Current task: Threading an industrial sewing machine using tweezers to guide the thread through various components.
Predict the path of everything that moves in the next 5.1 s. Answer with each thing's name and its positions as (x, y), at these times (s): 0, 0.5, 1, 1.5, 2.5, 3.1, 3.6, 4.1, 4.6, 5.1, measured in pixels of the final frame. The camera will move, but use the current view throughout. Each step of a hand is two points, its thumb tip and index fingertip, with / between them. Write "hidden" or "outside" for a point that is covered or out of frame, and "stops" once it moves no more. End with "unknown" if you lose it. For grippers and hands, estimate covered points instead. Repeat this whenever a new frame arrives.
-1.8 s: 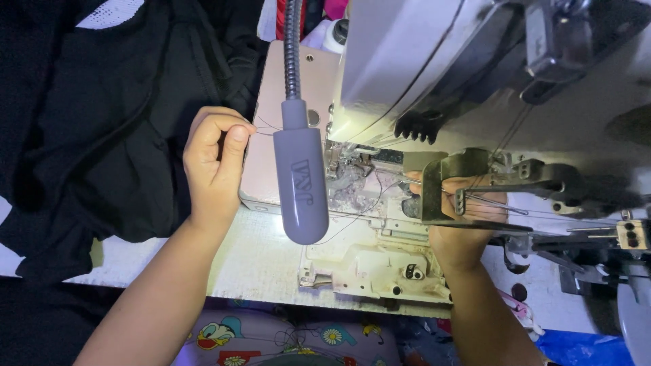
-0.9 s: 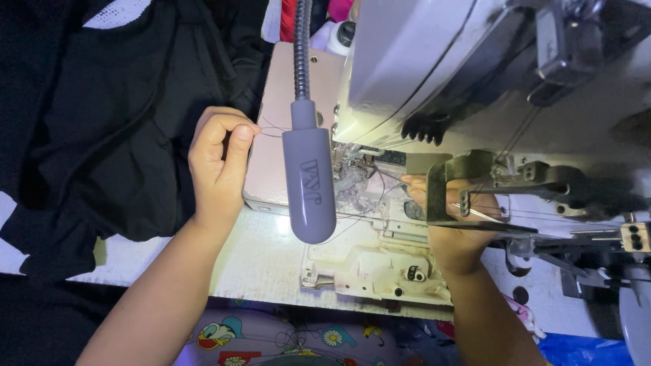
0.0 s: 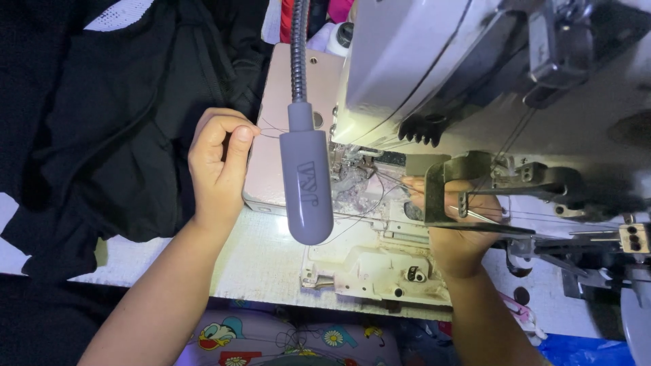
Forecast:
right hand: (406, 188)/(418, 201) (414, 188)/(431, 200) (405, 187)/(425, 198) (413, 189)/(425, 203) (424, 183)/(429, 191) (422, 179)/(426, 193) (421, 177)/(435, 191) (419, 179)/(432, 188) (437, 194)/(449, 201) (428, 188)/(421, 204)

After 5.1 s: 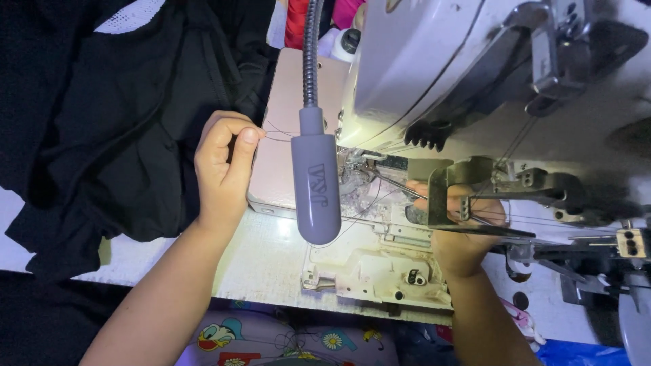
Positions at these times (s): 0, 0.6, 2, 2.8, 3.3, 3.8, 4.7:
metal tweezers: (439, 203) (440, 204) (467, 214) (466, 210) (483, 210) (446, 281) (452, 254)
pair of black needle threads: (279, 135) (277, 136) (294, 135) stops
long black thread strand: (374, 200) (374, 200) (338, 249) (319, 253) (306, 260) (282, 303) (265, 302)
left hand: (248, 125)/(260, 140) (248, 126)/(260, 140) (305, 327)/(322, 322) (267, 317)/(290, 319) (252, 325)/(273, 324) outside outside
right hand: (430, 192)/(424, 208) (418, 194)/(424, 207) (433, 199)/(451, 201) (425, 196)/(436, 199) (440, 194)/(468, 192) (415, 270)/(423, 267) (419, 247)/(436, 248)

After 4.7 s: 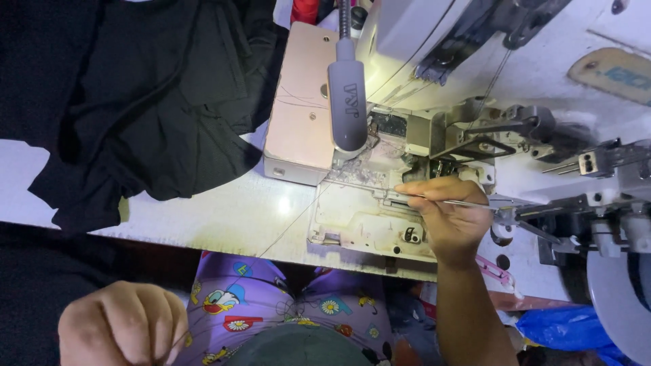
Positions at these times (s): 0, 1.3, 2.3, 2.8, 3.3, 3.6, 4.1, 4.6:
metal tweezers: (444, 200) (414, 251) (437, 166) (436, 165) stops
long black thread strand: (280, 238) (331, 220) (361, 149) stops
left hand: (131, 364)/(126, 365) (349, 229)/(358, 221) (316, 180)/(326, 170) (325, 175)/(328, 176) (325, 173)/(332, 171) (322, 179)/(326, 175) stops
right hand: (414, 197)/(429, 195) (411, 250)/(439, 252) (422, 157)/(447, 163) (425, 143)/(445, 158) (424, 152)/(437, 157) (420, 159)/(440, 166) (421, 158)/(439, 165) (422, 155)/(438, 158)

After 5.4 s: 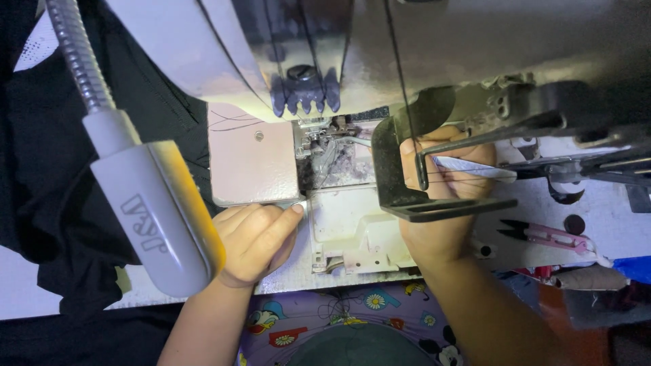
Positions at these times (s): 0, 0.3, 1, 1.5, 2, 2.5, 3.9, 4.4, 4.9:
metal tweezers: (427, 159) (427, 160) (414, 293) (424, 343) (415, 300) (433, 152) (415, 195) stops
long black thread strand: (327, 157) (327, 158) (312, 257) (309, 257) (311, 242) (332, 212) (310, 203) stops
left hand: (294, 215)/(298, 210) (293, 217)/(298, 208) (302, 266)/(317, 257) (297, 259)/(301, 272) (280, 269)/(284, 251) (273, 203)/(276, 174) (293, 166)/(305, 177) (294, 169)/(301, 182) (303, 173)/(305, 173)
right hand: (420, 152)/(436, 142) (409, 151)/(432, 151) (415, 304)/(440, 302) (417, 348)/(453, 355) (424, 305)/(456, 315) (418, 141)/(446, 147) (397, 195)/(428, 189) (395, 197)/(424, 190) (397, 196)/(426, 186)

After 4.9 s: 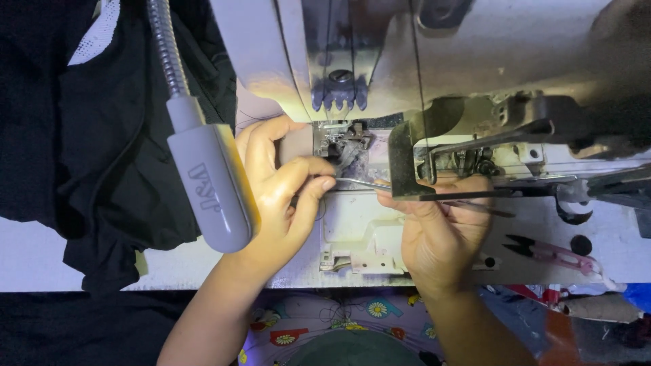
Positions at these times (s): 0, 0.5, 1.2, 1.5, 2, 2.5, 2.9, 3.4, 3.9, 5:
metal tweezers: (425, 196) (431, 181) (435, 177) (435, 176) (433, 174) (431, 172) (457, 176) (429, 162) (445, 167) (433, 173)
long black thread strand: (327, 195) (326, 192) (323, 191) (324, 191) (326, 190) (347, 146) (349, 143) (351, 142) (349, 151) (343, 163)
left hand: (325, 170)/(326, 170) (264, 167)/(277, 168) (275, 158)/(286, 155) (278, 160)/(286, 156) (285, 162)/(292, 160) (349, 176)/(345, 155) (335, 164)/(345, 142) (328, 167)/(346, 143) (331, 168)/(342, 164) (308, 187)/(311, 171)
right hand: (408, 200)/(436, 191) (429, 181)/(451, 189) (428, 165)/(446, 178) (427, 166)/(445, 177) (425, 161)/(443, 173) (420, 157)/(442, 170) (439, 158)/(463, 170) (421, 153)/(438, 160) (440, 155)/(461, 162) (430, 160)/(451, 169)

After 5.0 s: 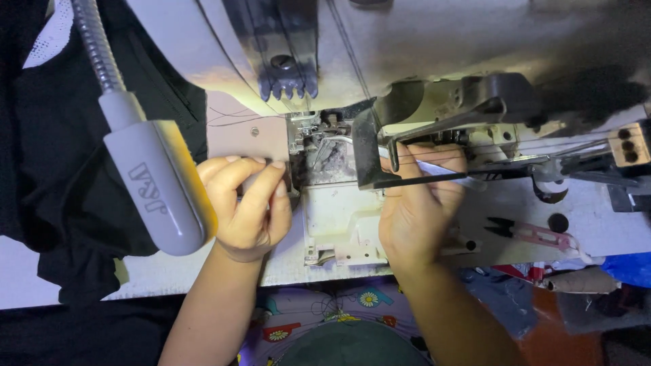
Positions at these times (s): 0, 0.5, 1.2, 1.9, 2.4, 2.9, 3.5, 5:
metal tweezers: (409, 162) (406, 156) (400, 194) (422, 156) (437, 174) (421, 147) (420, 145) (429, 154)
long black thread strand: (316, 157) (314, 155) (302, 186) (323, 149) (327, 163) (324, 160) stops
left hand: (282, 183)/(284, 167) (280, 180)/(283, 164) (293, 179)/(301, 175) (264, 173)/(270, 152) (318, 178)/(327, 179) (307, 175)/(320, 187) (307, 174)/(320, 187) (319, 169)/(325, 175)
right hand: (405, 149)/(426, 157) (405, 143)/(422, 154) (392, 193)/(408, 190) (416, 145)/(434, 152) (428, 162)/(454, 167) (404, 131)/(426, 138) (408, 138)/(422, 139) (416, 135)/(438, 145)

